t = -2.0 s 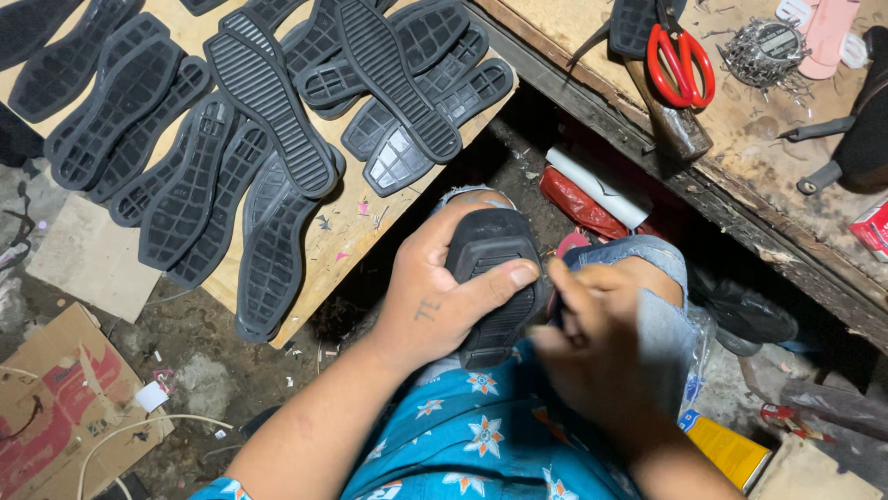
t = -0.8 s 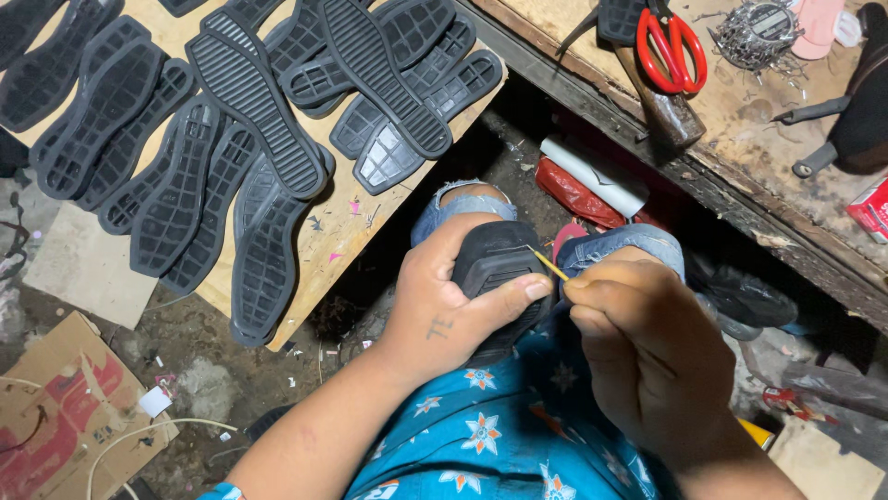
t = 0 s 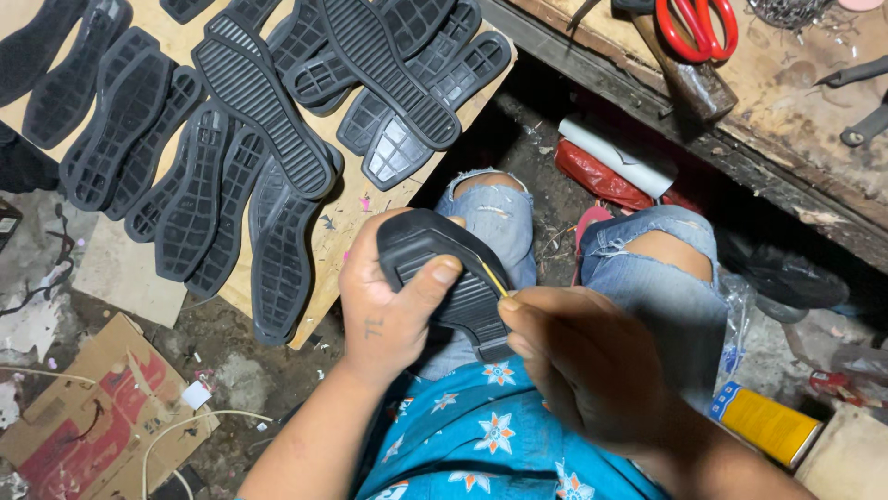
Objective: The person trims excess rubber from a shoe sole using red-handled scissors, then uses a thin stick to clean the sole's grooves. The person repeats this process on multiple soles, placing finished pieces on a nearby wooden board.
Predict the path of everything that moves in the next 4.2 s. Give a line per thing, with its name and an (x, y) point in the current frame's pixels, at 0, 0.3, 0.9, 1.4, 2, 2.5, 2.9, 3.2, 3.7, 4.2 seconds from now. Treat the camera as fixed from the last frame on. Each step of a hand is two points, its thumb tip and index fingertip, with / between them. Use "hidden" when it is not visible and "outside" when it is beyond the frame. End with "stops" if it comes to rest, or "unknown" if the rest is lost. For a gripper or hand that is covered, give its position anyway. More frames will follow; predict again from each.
thin yellow stick: (497, 282) (490, 287) (474, 279) (493, 287) (483, 267) (520, 282) (519, 274) (483, 252) (527, 260) (547, 249)
black ribbed rubber sole: (451, 289) (433, 285) (416, 277) (419, 261) (459, 207) (465, 208) (469, 202) (469, 200) (484, 219) (512, 224)
black shoe with pink underside: (465, 243) (455, 249) (454, 249) (467, 256) (453, 261) (462, 265) (463, 259) (454, 255) (468, 268) (480, 253)
left hand: (452, 262)/(427, 222) (412, 249)/(400, 220) (374, 230)/(376, 214) (363, 205)/(366, 194) (429, 140)/(409, 135) (436, 138)/(415, 140) (447, 138)/(435, 131) (453, 144)/(444, 149) (477, 155)/(452, 147) (523, 215)/(492, 155)
right hand: (519, 340)/(510, 311) (502, 346)/(500, 317) (490, 332)/(487, 299) (511, 333)/(505, 312) (489, 283)/(474, 262) (519, 288)/(509, 279) (522, 285)/(510, 268) (483, 265)/(475, 244) (534, 271)/(528, 257) (574, 268)/(562, 258)

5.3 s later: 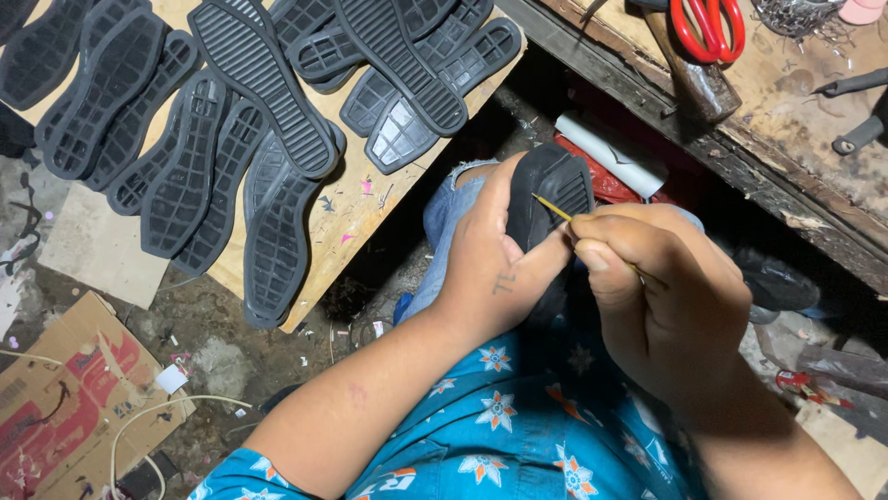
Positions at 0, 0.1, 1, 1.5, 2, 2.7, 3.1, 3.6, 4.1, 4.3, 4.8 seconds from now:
thin yellow stick: (590, 233) (588, 247) (608, 243) (653, 223) (651, 259) (603, 223) (649, 234) (608, 225) (547, 279) (561, 280) (683, 281)
black ribbed rubber sole: (559, 208) (558, 208) (549, 226) (541, 262) (589, 225) (584, 221) (573, 233) (568, 240) (517, 243) (530, 233) (654, 271)
black shoe with pink underside: (524, 208) (522, 208) (511, 184) (518, 201) (562, 203) (561, 201) (549, 205) (545, 209) (474, 207) (484, 235) (458, 211)
left hand: (576, 227)/(546, 154) (574, 227)/(544, 155) (567, 210)/(547, 144) (562, 243)/(547, 154) (605, 238)/(600, 176) (605, 230)/(599, 175) (594, 237)/(585, 175) (592, 245)/(582, 182) (526, 223)/(497, 156) (526, 256)/(498, 159) (426, 150)/(437, 128)
right hand: (589, 242)/(595, 230) (595, 252)/(595, 239) (646, 268)/(646, 256) (688, 236)/(655, 223) (622, 259)/(640, 238) (619, 249)/(637, 229) (657, 251)/(667, 229) (653, 250)/(658, 238) (498, 313)/(551, 218) (531, 312)/(568, 207) (643, 309)/(693, 244)

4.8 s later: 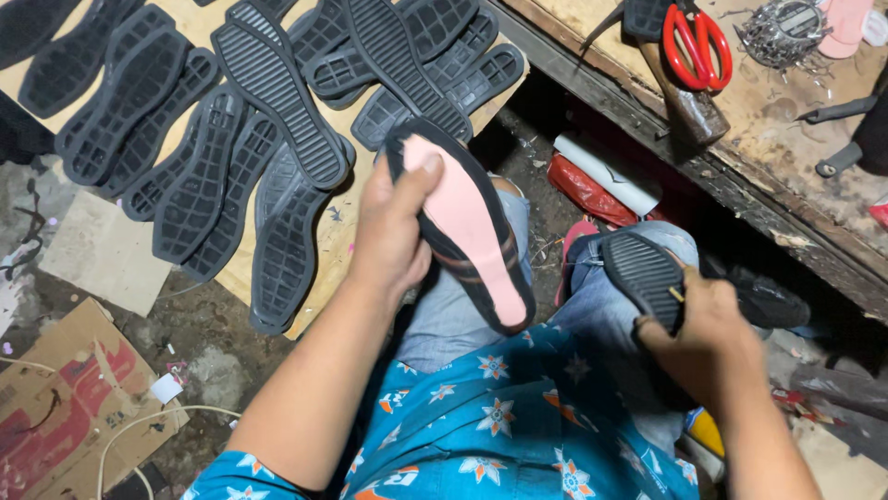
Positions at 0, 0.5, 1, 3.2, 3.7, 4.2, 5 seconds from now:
thin yellow stick: (677, 294) (820, 319) outside hidden hidden hidden (477, 135)
black ribbed rubber sole: (649, 285) (648, 259) (675, 313) (675, 313) (675, 313) (633, 260) hidden
black shoe with pink underside: (465, 222) (518, 186) outside hidden hidden hidden hidden
black shoe with pink underside: hidden hidden hidden hidden outside (455, 243) (413, 266)
left hand: (436, 164)/(446, 144) (442, 100)/(457, 89) (534, 201)/(530, 184) (560, 181)/(564, 155) (586, 213)/(589, 169) (430, 209)/(441, 187) (396, 249)/(407, 225)
right hand: (639, 321)/(687, 259) (632, 301)/(601, 255) outside unknown

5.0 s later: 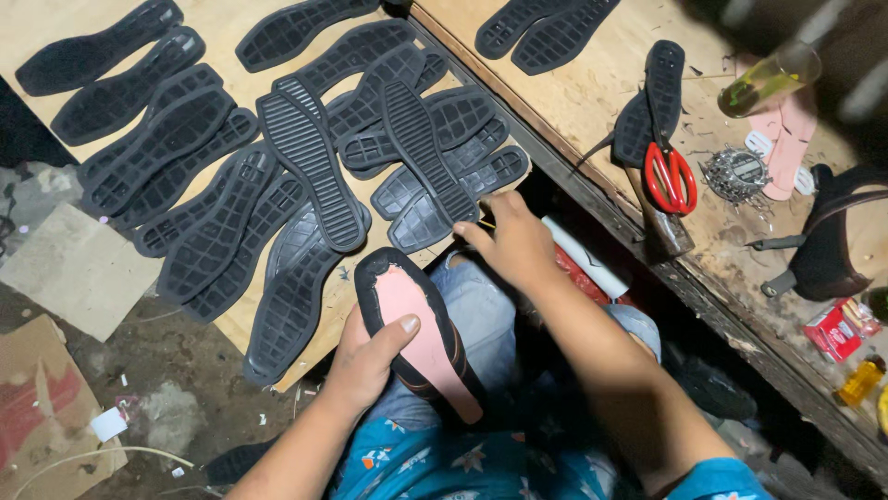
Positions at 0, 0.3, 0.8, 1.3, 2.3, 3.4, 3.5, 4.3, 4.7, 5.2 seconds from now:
thin yellow stick: (487, 224) hidden hidden hidden hidden (496, 370) (496, 370) (514, 354) (522, 359) (516, 369)
black shoe with pink underside: (420, 337) (421, 313) (414, 290) (408, 304) (440, 291) (427, 326) (427, 326) (438, 306) (437, 304) (460, 336)
black ribbed rubber sole: (426, 156) (429, 151) (452, 270) (438, 279) (523, 297) (451, 301) (451, 301) (451, 264) stops
left hand: (408, 321)/(418, 297) (396, 278)/(410, 259) (379, 228)/(419, 215) (390, 230)/(418, 223) (411, 248)/(428, 223) (405, 261)/(443, 246) (404, 260)/(444, 247) (448, 229)/(446, 202) (439, 228)/(438, 207) (483, 299)/(445, 245)
right hand: (457, 221)/(482, 193) (444, 194)/(454, 178) (492, 359)/(484, 336) (485, 371)/(484, 332) (572, 301)/(513, 310) (447, 375)/(481, 307) (447, 375)/(480, 307) (470, 376)/(504, 306) (481, 368)/(497, 324) (478, 373)/(497, 324)

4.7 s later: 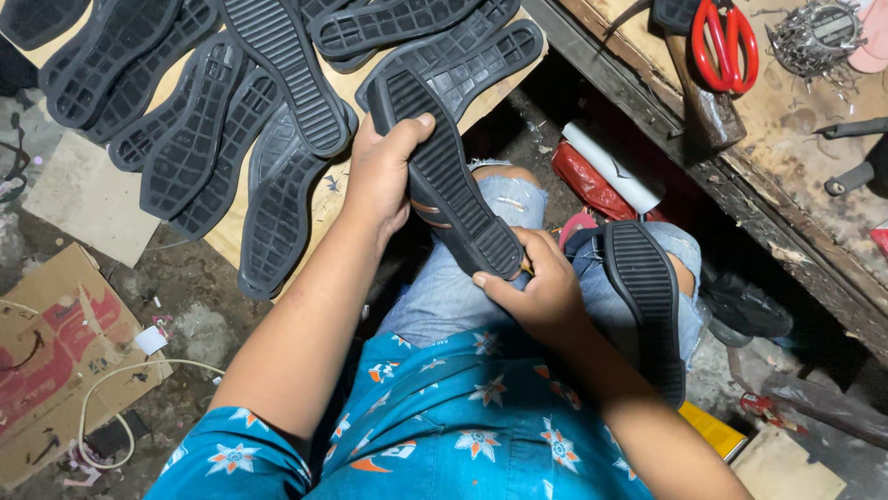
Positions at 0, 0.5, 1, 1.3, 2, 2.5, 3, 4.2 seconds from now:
black shoe with pink underside: (430, 212) (456, 246) (489, 153) (496, 161) (498, 179) (453, 179) (453, 179) (481, 172)
black ribbed rubber sole: (444, 169) (444, 168) (457, 152) (463, 163) (448, 158) (480, 149) (480, 151) (434, 168)
left hand: (426, 120)/(427, 96) (478, 203)/(435, 141) (485, 176)/(449, 134) (483, 177)/(469, 140) (494, 220)/(484, 166) (476, 217)/(466, 126) (480, 221)/(465, 132) (477, 232)/(488, 190)
right hand: (480, 281)/(499, 234) (477, 286)/(499, 234) (500, 287)/(536, 223) (497, 295)/(539, 229) (498, 297)/(535, 243) (506, 248)/(508, 214) (509, 248)/(508, 225) (537, 328)/(556, 270)

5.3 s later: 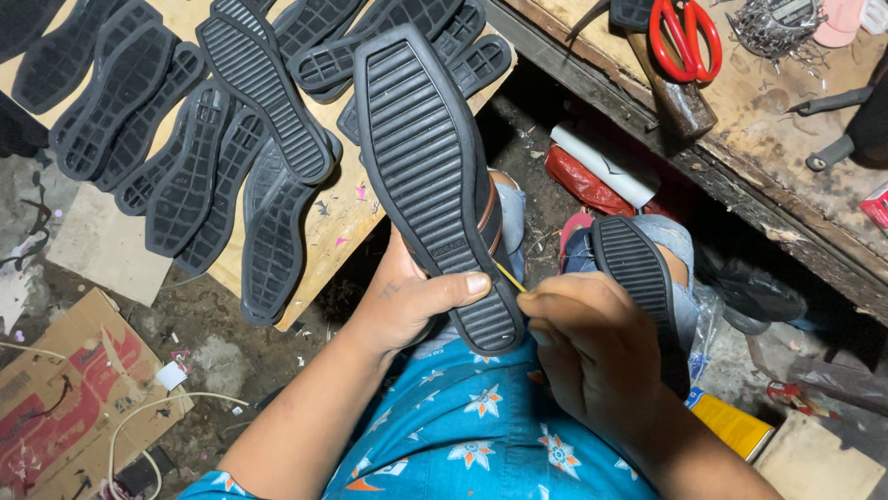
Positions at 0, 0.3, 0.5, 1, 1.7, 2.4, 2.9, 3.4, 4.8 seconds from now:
thin yellow stick: (513, 281) (569, 279) (590, 269) (586, 293) (577, 298) (541, 299) (537, 296) (531, 287) hidden
black shoe with pink underside: (486, 206) (497, 183) (503, 182) (509, 189) (508, 191) (456, 199) (449, 207) (455, 211) (475, 241)
black ribbed rubber sole: (433, 192) (456, 178) (470, 183) (479, 186) (479, 185) (479, 171) (473, 184) (485, 194) (514, 220)
left hand: (483, 285)/(471, 201) (489, 245)/(480, 179) (497, 222)/(492, 181) (503, 210)/(496, 195) (506, 208)/(498, 195) (524, 218)/(470, 170) (503, 209)/(463, 184) (506, 227)/(477, 191) (511, 283)/(490, 198)
right hand: (529, 321)/(529, 301) (561, 281)/(554, 275) (574, 265)/(571, 267) (576, 286)/(578, 289) (564, 296)/(565, 295) (530, 307)/(536, 292) (527, 304)/(531, 289) (524, 299)/(523, 280) (567, 269)/(559, 261)

